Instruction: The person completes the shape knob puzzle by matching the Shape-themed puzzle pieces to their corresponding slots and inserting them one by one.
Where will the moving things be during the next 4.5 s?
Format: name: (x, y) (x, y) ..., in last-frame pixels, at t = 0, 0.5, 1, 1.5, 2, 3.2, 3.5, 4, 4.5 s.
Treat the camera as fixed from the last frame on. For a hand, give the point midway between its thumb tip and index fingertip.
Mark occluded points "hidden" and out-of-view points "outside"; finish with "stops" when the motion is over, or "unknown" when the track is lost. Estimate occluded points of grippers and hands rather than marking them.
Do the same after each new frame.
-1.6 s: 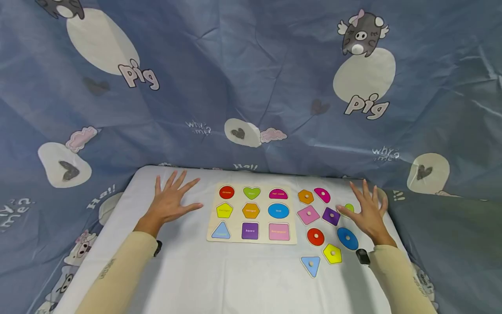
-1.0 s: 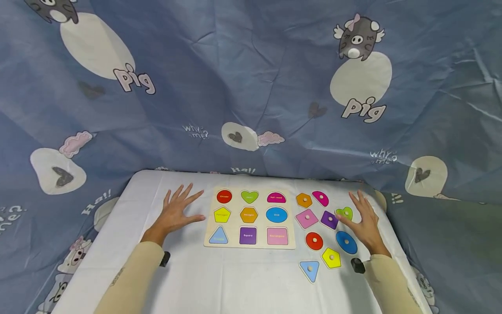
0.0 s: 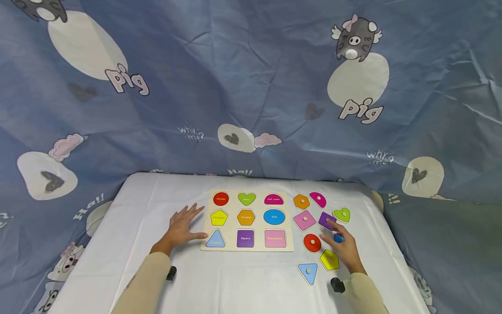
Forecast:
red circle puzzle piece: (312, 242) (312, 242) (312, 243) (312, 243) (312, 243) (305, 233) (297, 226) (278, 214) (262, 206)
right hand: (318, 227) (311, 237) (307, 240) (307, 242) (308, 243) (301, 232) (293, 225) (274, 213) (258, 205)

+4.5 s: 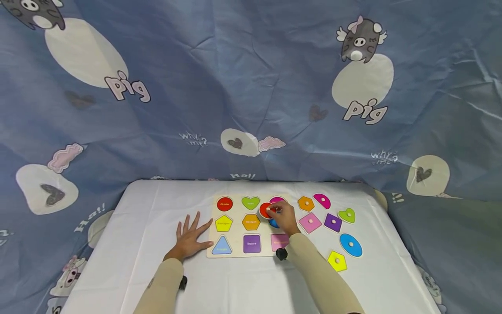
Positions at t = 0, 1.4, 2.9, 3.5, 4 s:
red circle puzzle piece: (267, 210) (228, 203) stops
right hand: (262, 209) (223, 203) (219, 204) (227, 202) (249, 202)

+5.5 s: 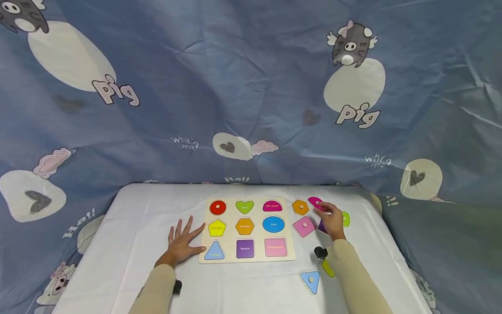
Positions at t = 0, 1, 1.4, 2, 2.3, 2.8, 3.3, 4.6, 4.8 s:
green heart puzzle piece: (345, 219) (341, 219) (341, 219) (341, 220) (336, 220) (323, 219) (308, 216) (275, 208) (270, 207)
right hand: (312, 206) (339, 217) (339, 219) (339, 219) (333, 219) (320, 218) (305, 215) (272, 207) (266, 206)

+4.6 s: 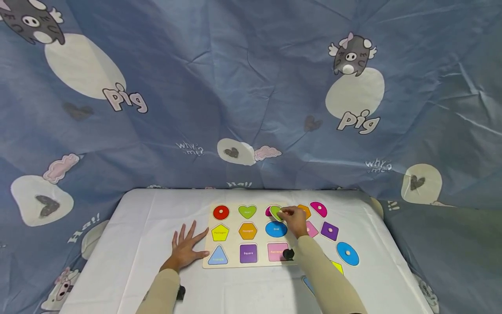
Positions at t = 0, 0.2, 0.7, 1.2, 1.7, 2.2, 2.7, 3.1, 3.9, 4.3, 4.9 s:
green heart puzzle piece: (278, 213) (272, 212) (259, 212) (252, 210) (247, 211) stops
right hand: (274, 211) (269, 211) (256, 209) (248, 209) (243, 210) (242, 211) (241, 211) (244, 210) (260, 210) (271, 211) (295, 211)

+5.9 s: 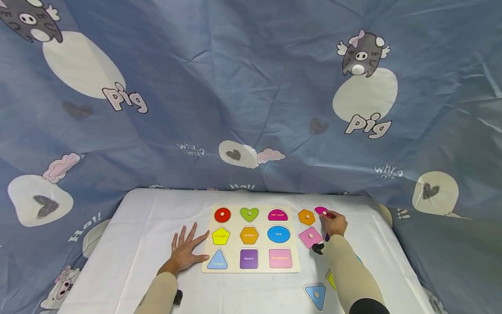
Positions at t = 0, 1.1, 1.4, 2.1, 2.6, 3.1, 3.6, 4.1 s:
magenta semicircle puzzle piece: (323, 212) (317, 211) (309, 210) (294, 213) (286, 213) (281, 213) (279, 213) (277, 213)
right hand: (319, 214) (314, 211) (306, 211) (290, 213) (283, 213) (279, 213) (276, 213) (274, 214)

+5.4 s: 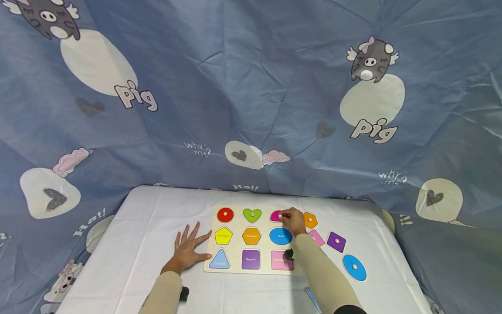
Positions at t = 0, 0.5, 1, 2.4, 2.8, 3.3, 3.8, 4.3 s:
right hand: (275, 216) (275, 216) (282, 217) (315, 234) (324, 250) (332, 272) (333, 283) (332, 279)

